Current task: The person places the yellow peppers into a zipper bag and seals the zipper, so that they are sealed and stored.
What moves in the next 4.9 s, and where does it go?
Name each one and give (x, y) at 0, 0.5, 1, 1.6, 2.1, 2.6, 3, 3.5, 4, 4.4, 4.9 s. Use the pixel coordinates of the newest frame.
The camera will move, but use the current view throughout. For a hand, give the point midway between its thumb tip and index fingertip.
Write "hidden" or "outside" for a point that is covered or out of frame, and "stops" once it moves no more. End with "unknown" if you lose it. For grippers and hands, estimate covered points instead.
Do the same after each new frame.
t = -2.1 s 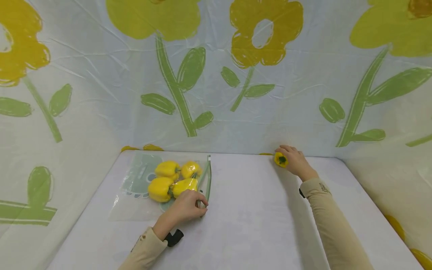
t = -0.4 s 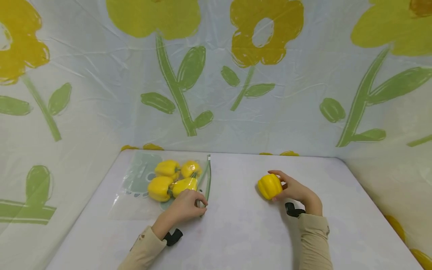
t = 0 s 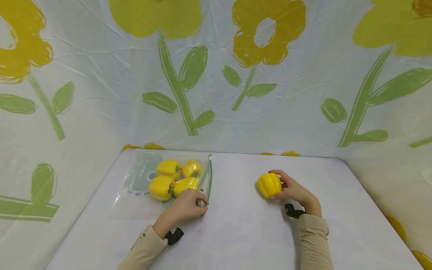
yellow bell pepper: (269, 185) (264, 175) (245, 167) (216, 181) (213, 184) (212, 184) (209, 184) (205, 185) (202, 185) (201, 184) (198, 184)
right hand: (272, 185) (267, 176) (246, 167) (216, 180) (218, 180) (218, 182) (215, 186) (216, 184) (215, 184) (214, 185) (211, 189)

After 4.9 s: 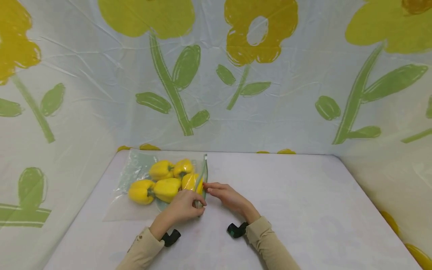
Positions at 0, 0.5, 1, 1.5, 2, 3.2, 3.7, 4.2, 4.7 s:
yellow bell pepper: (193, 184) (189, 184) (189, 185) (184, 187) (187, 185) (187, 191) stops
left hand: (205, 210) (205, 210) (206, 210) (205, 211) (213, 202) (202, 152) (199, 149) (196, 146) (194, 144)
right hand: (208, 189) (204, 190) (206, 191) (203, 194) (212, 174) (199, 159) (199, 156) (202, 179) (205, 216)

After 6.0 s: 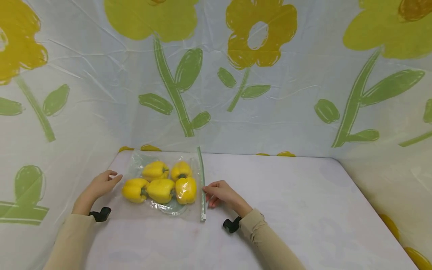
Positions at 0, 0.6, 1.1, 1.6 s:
yellow bell pepper: (186, 191) (198, 188) (242, 186) (243, 185)
clear zipper bag with green seal: (162, 184) (174, 184) (217, 182) (218, 181)
left hand: (118, 176) (137, 185) (179, 181) (180, 178)
right hand: (204, 195) (216, 190) (257, 186) (259, 187)

